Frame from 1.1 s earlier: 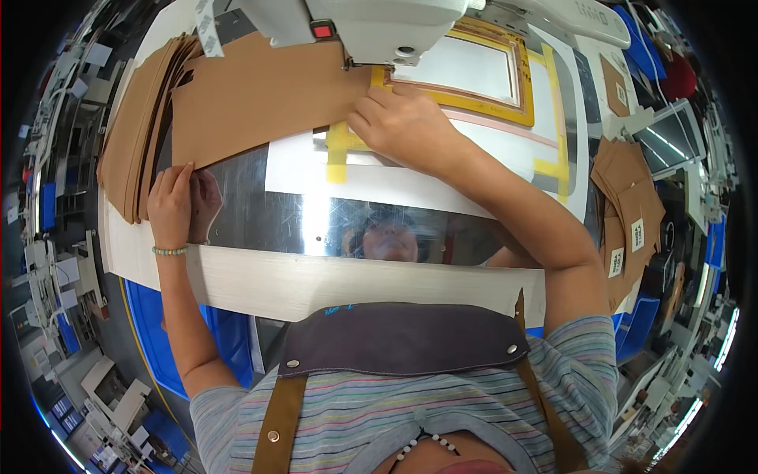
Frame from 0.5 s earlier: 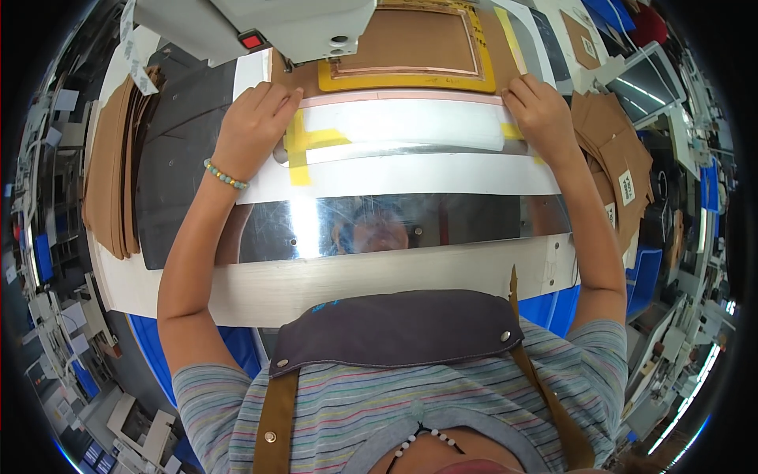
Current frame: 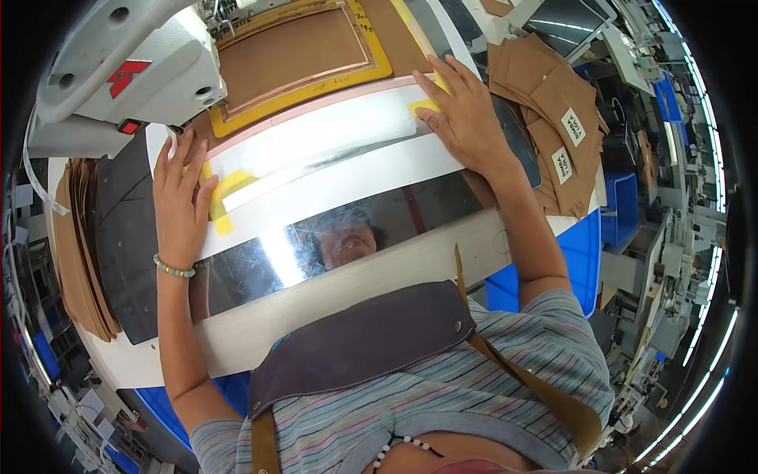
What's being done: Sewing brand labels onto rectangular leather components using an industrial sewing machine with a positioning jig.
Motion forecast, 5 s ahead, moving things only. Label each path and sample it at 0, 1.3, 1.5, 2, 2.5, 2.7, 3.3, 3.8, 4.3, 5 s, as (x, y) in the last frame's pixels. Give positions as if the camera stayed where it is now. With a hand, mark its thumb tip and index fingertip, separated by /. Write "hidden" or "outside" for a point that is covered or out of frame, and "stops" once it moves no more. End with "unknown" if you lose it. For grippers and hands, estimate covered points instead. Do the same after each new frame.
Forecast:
large plain brown leather panel: (306, 59) (281, 69) (285, 68) (401, 45) stops
small brown leather piece with white brand label: (566, 116) (566, 116) (566, 116) (566, 116) (552, 72) (370, 40) (284, 64) (288, 67) (287, 65) (289, 58)
left hand: (204, 178)/(202, 141) (209, 177)/(201, 152) (203, 179)/(198, 154) (192, 176)/(195, 150) (183, 165)/(184, 143) (198, 137)/(195, 121) (224, 108)/(238, 84) (222, 88)/(235, 68) (207, 104)/(222, 69) (197, 73)/(212, 54)
right hand: (418, 113)/(420, 76) (432, 102)/(434, 72) (431, 103)/(434, 72) (515, 82)/(519, 68) (557, 75)/(558, 73) (392, 36)/(386, 29) (280, 59)/(270, 60) (277, 97)/(243, 98) (273, 97)/(240, 104) (270, 100)/(239, 104)

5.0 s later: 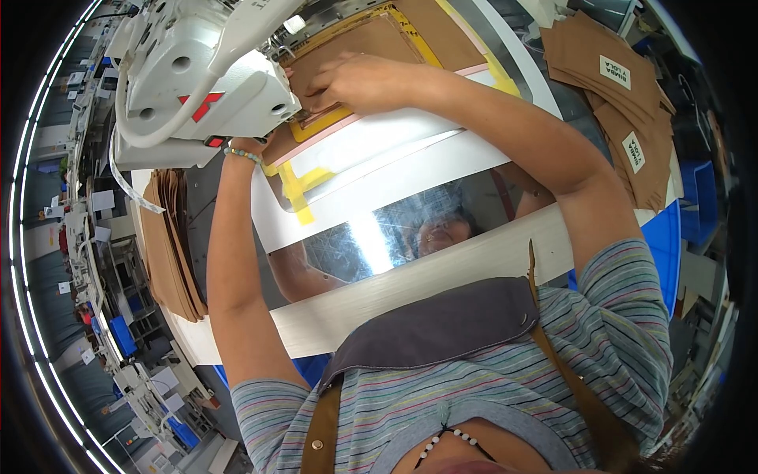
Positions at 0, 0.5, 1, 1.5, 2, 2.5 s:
small brown leather piece with white brand label: (355, 65) (356, 71) (370, 100) (381, 120) (376, 119) (384, 117)
left hand: (270, 87)/(281, 68) (287, 106)/(289, 84) (269, 132)/(269, 120) (295, 171)/(301, 154) (353, 165)/(354, 130) (413, 249)/(428, 215)
right hand: (344, 105)/(316, 111) (337, 62)/(312, 70) (344, 89)/(323, 99) (363, 107)/(345, 112) (449, 93)/(422, 74) (451, 91)/(425, 75)

